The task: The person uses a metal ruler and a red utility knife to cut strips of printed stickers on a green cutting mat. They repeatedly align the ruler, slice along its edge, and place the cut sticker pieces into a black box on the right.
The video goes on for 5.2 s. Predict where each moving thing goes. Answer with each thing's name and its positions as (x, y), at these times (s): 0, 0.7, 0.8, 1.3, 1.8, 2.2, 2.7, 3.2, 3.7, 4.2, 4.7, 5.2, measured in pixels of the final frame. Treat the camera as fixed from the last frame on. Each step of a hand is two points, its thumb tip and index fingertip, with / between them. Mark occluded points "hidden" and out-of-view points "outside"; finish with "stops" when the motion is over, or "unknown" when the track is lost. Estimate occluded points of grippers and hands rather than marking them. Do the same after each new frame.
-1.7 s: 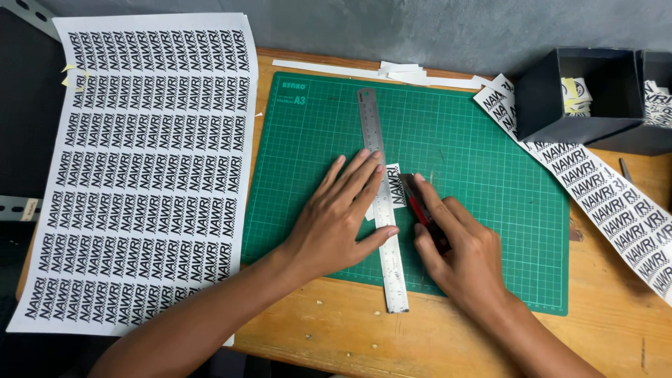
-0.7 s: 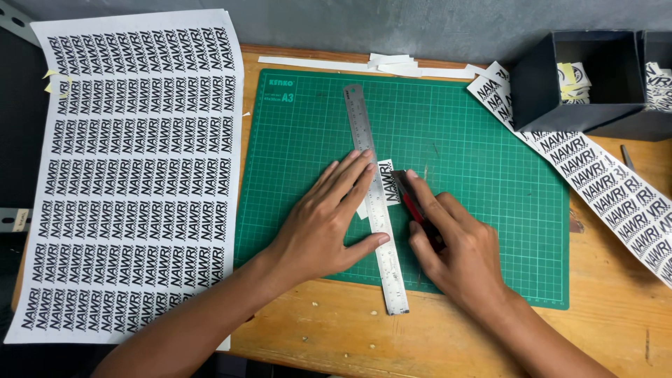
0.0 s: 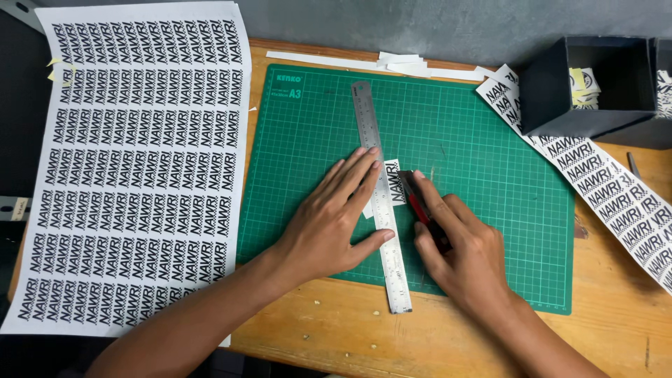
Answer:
red utility knife: (422, 211) (422, 210) (422, 211) (423, 211) (423, 210) (423, 211) (423, 210) (423, 211) (426, 210) (449, 195) stops
left hand: (394, 232)/(383, 163) (394, 235)/(382, 174) (394, 235)/(382, 174) (394, 236)/(384, 172) (393, 236)/(384, 173) (394, 237)/(384, 173) (394, 237)/(382, 174) (395, 236)/(384, 176) (396, 235)/(386, 184) stops
right hand: (422, 228)/(419, 174) (422, 226)/(419, 175) (422, 225)/(419, 174) (422, 225)/(419, 175) (422, 225)/(419, 175) (422, 226)/(419, 175) (422, 225)/(419, 175) (422, 226)/(418, 176) (423, 225)/(421, 173) (442, 207)/(441, 159) stops

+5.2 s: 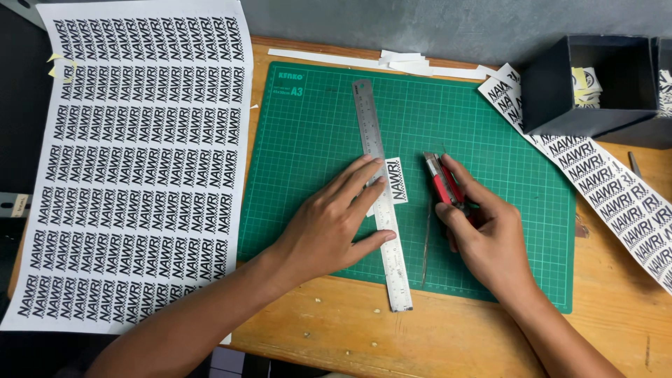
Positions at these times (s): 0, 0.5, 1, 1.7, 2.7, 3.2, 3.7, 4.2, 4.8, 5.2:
metal ruler: (381, 195) (381, 195) (380, 194) (382, 195) (379, 198) (380, 196) (382, 203) (398, 203) (398, 203) (386, 205)
red utility knife: (448, 192) (448, 192) (441, 196) (405, 195) (412, 237) (427, 230) (450, 213) (655, 174) (568, 180) (443, 211)
small NAWRI sticker: (397, 181) (397, 180) (395, 180) (392, 185) (414, 196) (396, 179) (432, 142) outside hidden hidden
left hand: (395, 233)/(387, 183) (396, 232)/(387, 183) (397, 239)/(385, 181) (390, 242)/(380, 189) (396, 242)/(381, 194) (389, 239)/(395, 191) (400, 244)/(426, 170) (585, 206)/outside (508, 190)/(560, 123) (395, 227)/(378, 168)
right hand: (441, 207)/(440, 158) (441, 206)/(439, 159) (434, 214)/(442, 164) (411, 208)/(405, 164) (419, 264)/(412, 213) (424, 245)/(411, 193) (449, 223)/(430, 172) (654, 180)/outside (569, 198)/(584, 126) (443, 232)/(437, 172)

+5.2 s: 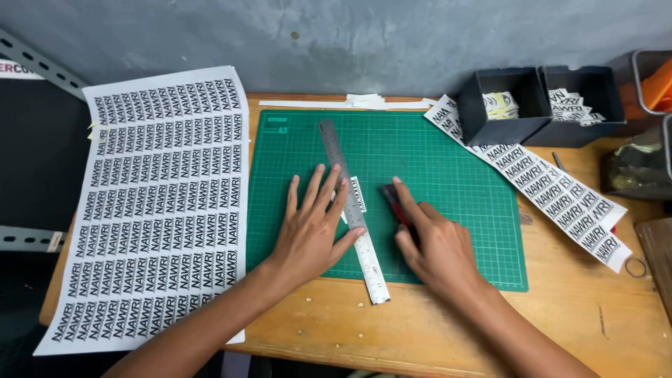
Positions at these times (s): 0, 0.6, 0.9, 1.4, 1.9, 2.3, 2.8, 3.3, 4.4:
metal ruler: (354, 212) (340, 213) (340, 212) stops
red utility knife: (401, 213) (396, 214) (396, 216) (377, 200) stops
right hand: (403, 230)/(392, 182) (401, 231)/(388, 184) (401, 233)/(392, 184) (377, 213)/(368, 170) (377, 205)/(374, 166) stops

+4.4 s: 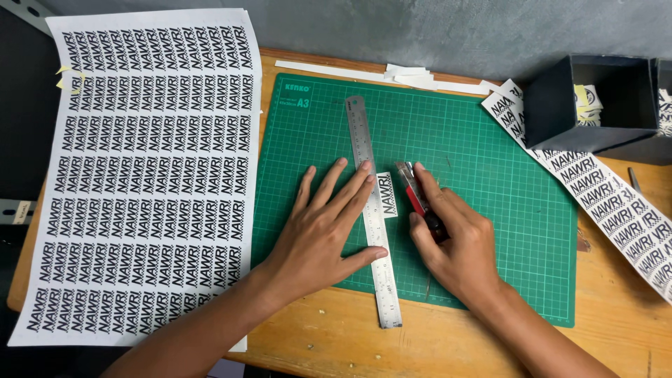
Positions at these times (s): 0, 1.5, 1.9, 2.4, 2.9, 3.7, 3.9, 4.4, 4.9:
red utility knife: (420, 202) (400, 202) (403, 216) (431, 237) (426, 230) (446, 212) (458, 207) (471, 204) (491, 183)
small NAWRI sticker: (387, 195) (385, 200) (382, 197) (383, 199) (383, 197) (411, 194) (434, 195) (455, 168) (474, 207)
thin white paper offcut: hidden hidden hidden hidden hidden (388, 193) (388, 193) (419, 155) (444, 198)
left hand: (388, 252)/(376, 178) (377, 254)/(369, 193) (378, 254)/(368, 194) (381, 254)/(368, 191) (379, 255)/(377, 191) (381, 247)/(371, 186) (381, 239)/(376, 178) (449, 154)/(452, 143) (480, 191)/(485, 182)
right hand: (417, 215)/(418, 167) (400, 221)/(391, 176) (405, 237)/(392, 191) (423, 271)/(413, 224) (431, 261)/(409, 210) (442, 249)/(419, 212) (457, 242)/(436, 202) (474, 239)/(462, 195) (508, 197)/(507, 169)

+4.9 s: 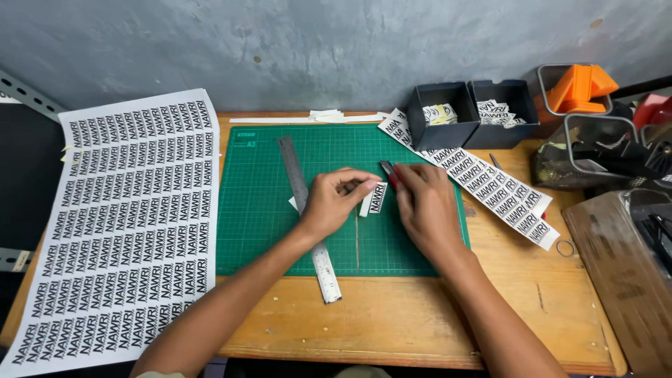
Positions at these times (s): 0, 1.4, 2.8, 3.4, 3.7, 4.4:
red utility knife: (399, 185) (412, 200) stops
small NAWRI sticker: (377, 197) (374, 198) (381, 180) (518, 106) (508, 112) hidden
thin white paper offcut: (366, 202) (374, 215) (348, 124) stops
long strip of NAWRI stickers: (470, 176) (470, 176) (470, 176) (470, 176) (470, 176) (489, 172)
left hand: (375, 183)/(378, 177) (371, 186)/(371, 185) (378, 182)/(378, 175) (492, 150)/(514, 110) (454, 170)/(489, 129) (362, 219)/(374, 200)
right hand: (400, 186)/(394, 167) (385, 184)/(389, 177) (391, 177)/(398, 165) (517, 131)/(531, 103) (496, 145)/(495, 134) (460, 171)/(455, 167)

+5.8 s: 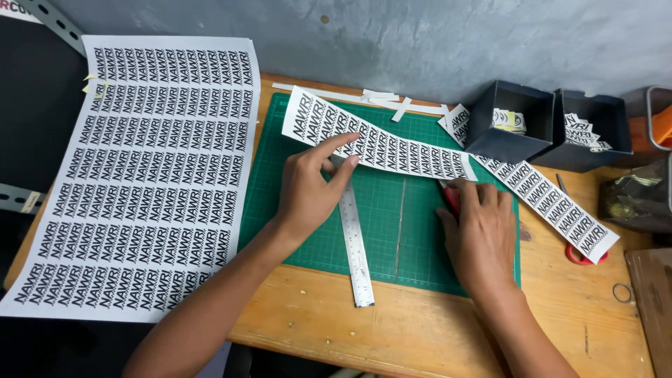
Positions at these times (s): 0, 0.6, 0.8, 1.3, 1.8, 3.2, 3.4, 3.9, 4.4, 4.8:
metal ruler: (349, 215) (349, 215) (352, 220) (405, 212) (401, 212) (400, 204) (391, 213) (435, 212) (427, 226) (420, 216)
red utility knife: (456, 204) (410, 245) (413, 256) (453, 248) (437, 239) (428, 210) (430, 218) (490, 235) (478, 236) (464, 226)
long strip of NAWRI stickers: (378, 148) (379, 159) (383, 159) (385, 153) (383, 151) (377, 144) (370, 140) (365, 159) (361, 171) (358, 216)
left hand: (357, 160)/(363, 134) (351, 164)/(354, 143) (351, 166)/(357, 145) (355, 176)/(361, 143) (359, 173)/(363, 139) (355, 163)/(361, 133) (349, 155)/(358, 127) (337, 170)/(338, 157) (377, 217)/(379, 184) (359, 222)/(375, 197)
right hand: (443, 214)/(454, 184) (352, 259)/(367, 214) (345, 267)/(363, 227) (413, 241)/(414, 197) (400, 221)/(406, 180) (401, 214)/(401, 167) (397, 221)/(397, 213) (433, 225)/(451, 239) (436, 229)/(439, 246) (429, 220)/(434, 236)

